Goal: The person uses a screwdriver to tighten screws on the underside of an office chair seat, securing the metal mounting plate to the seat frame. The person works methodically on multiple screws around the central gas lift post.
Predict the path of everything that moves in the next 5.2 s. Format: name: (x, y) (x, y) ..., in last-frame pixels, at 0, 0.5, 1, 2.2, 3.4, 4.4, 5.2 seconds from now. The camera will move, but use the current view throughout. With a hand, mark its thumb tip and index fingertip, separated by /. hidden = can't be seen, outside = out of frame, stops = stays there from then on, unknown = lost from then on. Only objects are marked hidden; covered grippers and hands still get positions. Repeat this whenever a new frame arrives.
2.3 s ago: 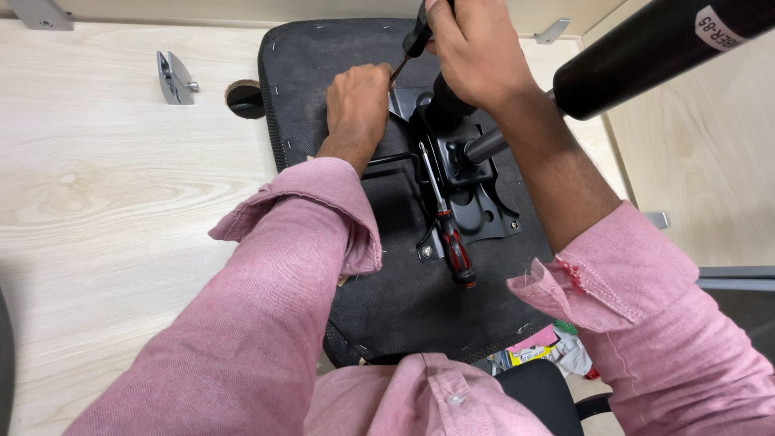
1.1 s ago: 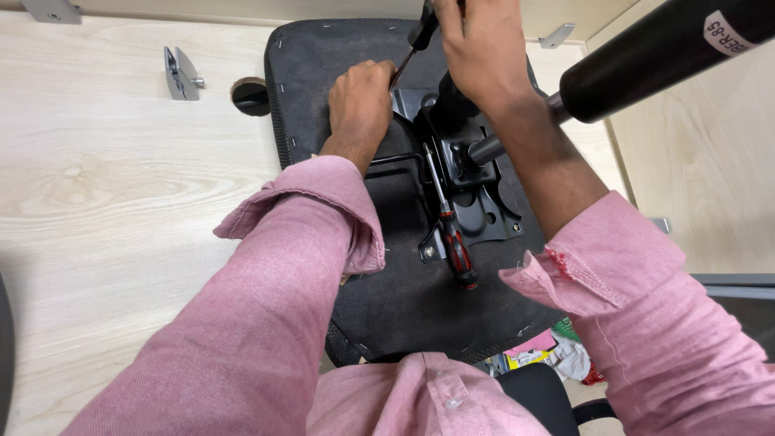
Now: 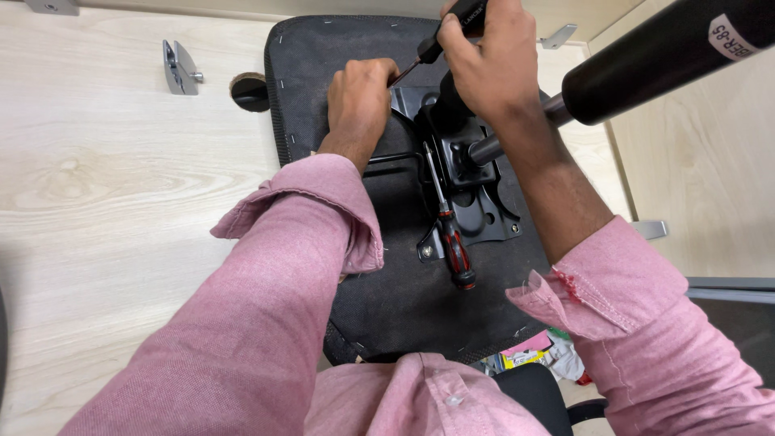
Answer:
black-handled screwdriver: (436, 44) (431, 41) (440, 46) (431, 47) (433, 34) (440, 35) (441, 20)
left hand: (381, 88)/(391, 80) (386, 90)/(391, 78) (394, 94)/(395, 82) (386, 85)/(392, 82) (396, 109)/(387, 83) (395, 101)/(389, 92) (412, 110)/(396, 82)
right hand: (450, 14)/(450, 14) (441, 14)/(446, 20) (455, 30)/(448, 24) (437, 23)/(438, 20) outside outside outside

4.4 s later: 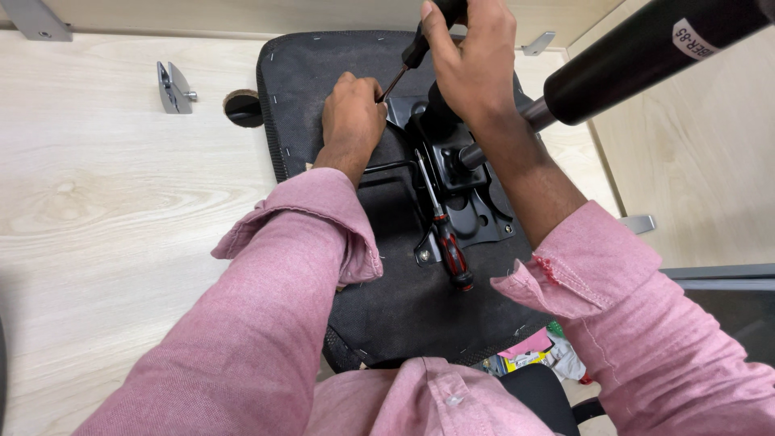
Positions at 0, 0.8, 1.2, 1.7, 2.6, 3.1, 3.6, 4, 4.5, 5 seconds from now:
black-handled screwdriver: (419, 47) (419, 33) (405, 27) (414, 31) (414, 38) (417, 36) (421, 34) (420, 42) (422, 46) (419, 37)
left hand: (382, 111)/(376, 103) (399, 120)/(382, 93) (410, 128)/(376, 76) (405, 136)/(375, 83) stops
right hand: (428, 3)/(437, 10) outside outside outside outside outside outside outside outside outside

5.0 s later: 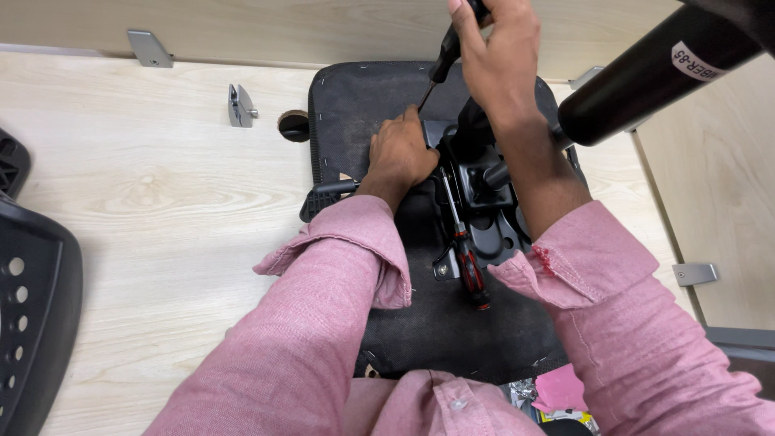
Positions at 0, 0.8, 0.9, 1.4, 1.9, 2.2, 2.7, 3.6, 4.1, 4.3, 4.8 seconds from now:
black-handled screwdriver: (443, 64) (443, 62) (444, 61) (445, 69) (466, 67) (462, 71) (462, 74) (444, 59) (445, 64) stops
right hand: (459, 2)/(464, 6) (467, 4)/(467, 1) (474, 11)/(473, 3) (456, 26)/outside (479, 42)/outside (477, 46)/(493, 9) (476, 45)/(494, 10) (451, 12)/(463, 9) (464, 6)/(466, 10) (455, 7)/(461, 20) (452, 6)/(459, 21)

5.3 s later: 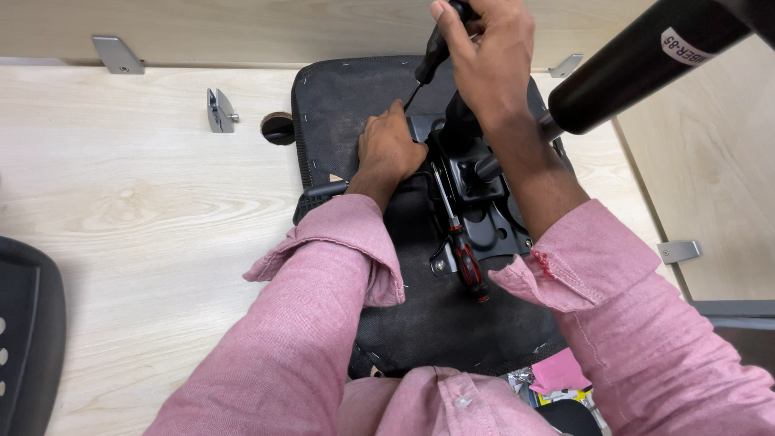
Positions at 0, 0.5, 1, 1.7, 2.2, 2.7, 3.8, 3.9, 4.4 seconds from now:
right hand: (441, 4)/(448, 14) (441, 5)/(445, 17) outside/(450, 17) outside/(454, 11) outside outside/(450, 20) (442, 6)/(449, 14) outside/(445, 22) outside/(457, 7)

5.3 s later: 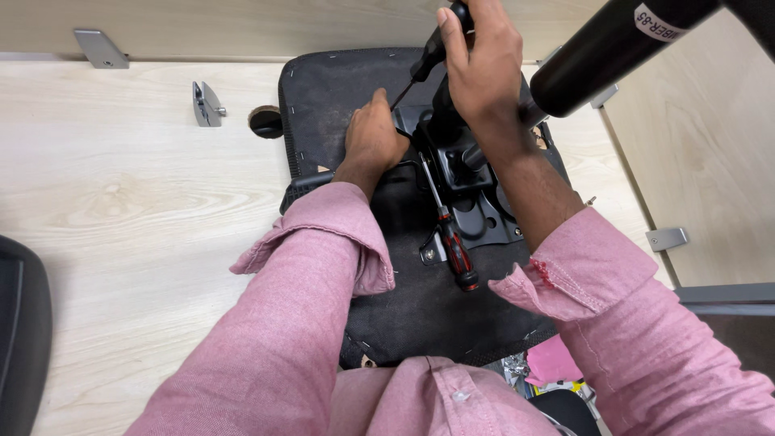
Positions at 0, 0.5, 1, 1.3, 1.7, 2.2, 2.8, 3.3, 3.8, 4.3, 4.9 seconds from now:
black-handled screwdriver: (426, 63) (423, 61) (418, 56) (420, 54) (419, 55) (415, 54) (418, 54) (421, 59) (414, 54) stops
right hand: (442, 8)/outside (432, 8)/outside (418, 16)/outside (432, 9)/outside (424, 13)/outside (420, 6)/(427, 13) (424, 2)/(432, 7) (432, 13)/(442, 15) (421, 8)/(430, 26) (429, 7)/(436, 32) (409, 31)/(433, 23)

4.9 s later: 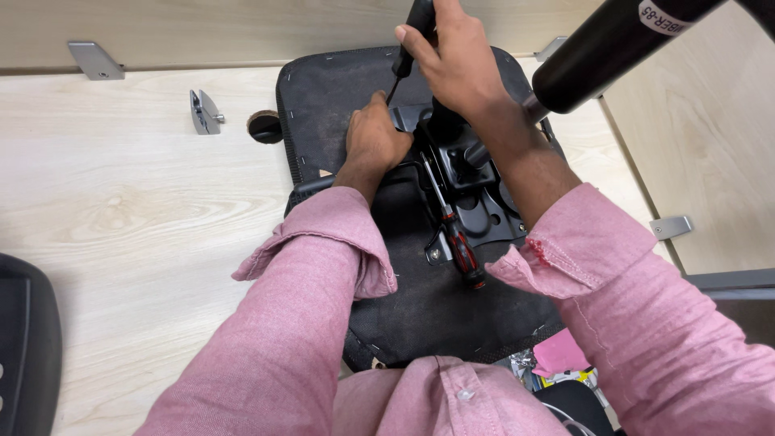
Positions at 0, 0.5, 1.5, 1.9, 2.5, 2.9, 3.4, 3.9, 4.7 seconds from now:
black-handled screwdriver: (407, 56) (423, 63) (419, 71) (401, 62) (404, 57) (404, 57) (409, 52) (402, 47) (409, 56)
right hand: (404, 30)/(428, 21) (428, 28)/(447, 6) (423, 57)/(421, 36) (399, 42)/(391, 18) (392, 39)/(413, 21) (406, 20)/(409, 1) (405, 13)/outside (394, 12)/outside (416, 28)/outside

